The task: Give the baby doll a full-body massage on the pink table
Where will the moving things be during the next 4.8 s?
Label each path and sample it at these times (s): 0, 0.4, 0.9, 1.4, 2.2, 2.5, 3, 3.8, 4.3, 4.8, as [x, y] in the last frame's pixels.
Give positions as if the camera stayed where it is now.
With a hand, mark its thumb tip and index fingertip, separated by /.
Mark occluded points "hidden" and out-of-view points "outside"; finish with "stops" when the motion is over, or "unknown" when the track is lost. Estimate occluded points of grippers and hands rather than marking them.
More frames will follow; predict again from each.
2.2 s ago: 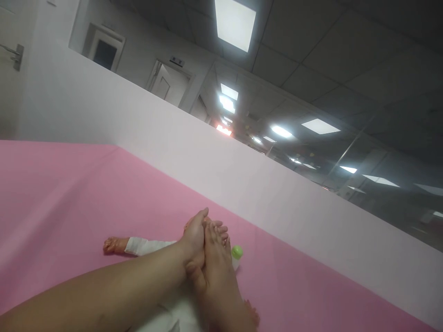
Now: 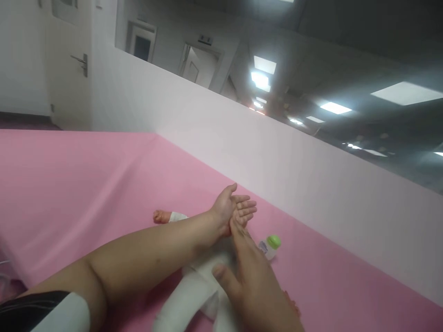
baby doll in white outfit: [213, 261] [213, 261] [213, 261] [213, 261] [213, 261] [213, 261] [217, 256] [221, 252] [220, 260] [227, 259]
left hand: [235, 186]/[250, 198] [243, 194]/[257, 208] [234, 184]/[248, 195] [245, 195]/[256, 209] [246, 200]/[258, 216] [240, 194]/[249, 208] [222, 227]/[217, 232] [214, 229]/[212, 232] [216, 227]/[215, 231] outside
right hand: [209, 265]/[232, 217] [218, 249]/[239, 210] [207, 265]/[230, 217] unknown

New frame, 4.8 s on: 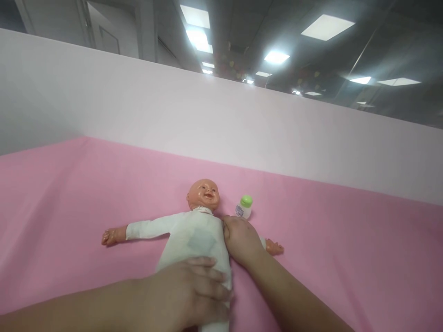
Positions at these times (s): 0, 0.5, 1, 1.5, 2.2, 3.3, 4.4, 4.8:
baby doll in white outfit: [197, 247] [196, 247] [197, 249] [194, 247] [194, 247] [194, 240] stops
left hand: outside [204, 289]/[223, 240] [192, 228]/[199, 216] [189, 217]/[197, 215] [191, 220]/[200, 217] outside/[249, 289] [190, 220]/[199, 213] [188, 220]/[198, 212]
right hand: [227, 224]/[223, 231] [226, 226]/[222, 233] [226, 225]/[219, 226] outside/[145, 315] [199, 261]/[195, 224] [230, 230]/[223, 237] [186, 297]/[173, 277] unknown

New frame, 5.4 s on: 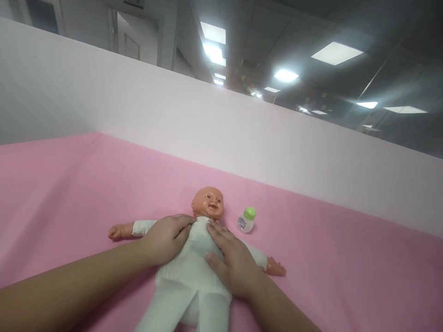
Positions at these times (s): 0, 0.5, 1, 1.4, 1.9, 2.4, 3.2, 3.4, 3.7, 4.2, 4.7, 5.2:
left hand: [190, 228]/[199, 219] [192, 226]/[200, 221] outside/[250, 322] [201, 273]/[217, 234] [192, 225]/[195, 230] [193, 225]/[196, 228] [190, 226]/[191, 229] [178, 228]/[174, 234] [165, 229]/[158, 231] [150, 215]/[141, 216] [152, 210]/[147, 196] [148, 204]/[148, 202]
right hand: [205, 257]/[208, 226] [228, 234]/[223, 241] [228, 236]/[223, 242] [227, 236]/[223, 244] [200, 276]/[191, 251] outside/[141, 305] [213, 249]/[215, 223] [221, 258]/[226, 234] [227, 265]/[233, 239] [259, 265]/[263, 263] [263, 259]/[272, 254] [270, 234]/[269, 232]

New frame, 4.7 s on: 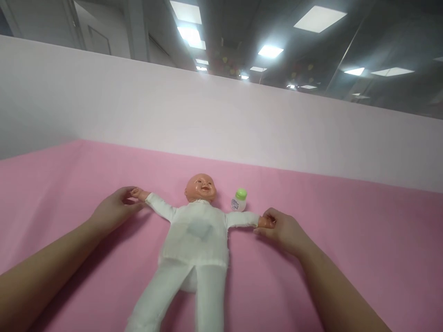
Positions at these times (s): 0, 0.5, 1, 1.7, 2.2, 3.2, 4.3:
left hand: [146, 204]/[140, 193] [141, 200]/[142, 198] [150, 195]/[149, 194] [149, 194]/[150, 196] unknown
right hand: [256, 232]/[265, 226] [261, 209]/[261, 208] [260, 212]/[259, 208] [261, 207]/[262, 214] [259, 214]/[260, 211] [258, 214]/[257, 210] [259, 213]/[256, 209]

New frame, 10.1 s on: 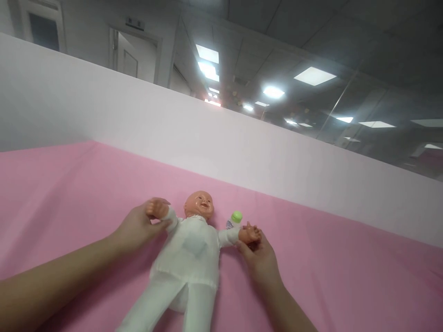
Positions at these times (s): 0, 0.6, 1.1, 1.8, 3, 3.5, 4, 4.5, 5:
left hand: [174, 227]/[176, 215] [176, 251]/[190, 239] [160, 210]/[155, 212] [177, 249]/[194, 239] [155, 210]/[154, 203] [175, 236]/[183, 225] [176, 244]/[187, 232] [157, 206]/[152, 208] [170, 211]/[166, 209]
right hand: [236, 243]/[240, 230] [220, 261]/[210, 242] [246, 237]/[255, 230] [225, 255]/[227, 235] [252, 236]/[255, 234] [226, 252]/[228, 233] [223, 260]/[215, 239] [246, 235]/[255, 227] [242, 232]/[252, 218]

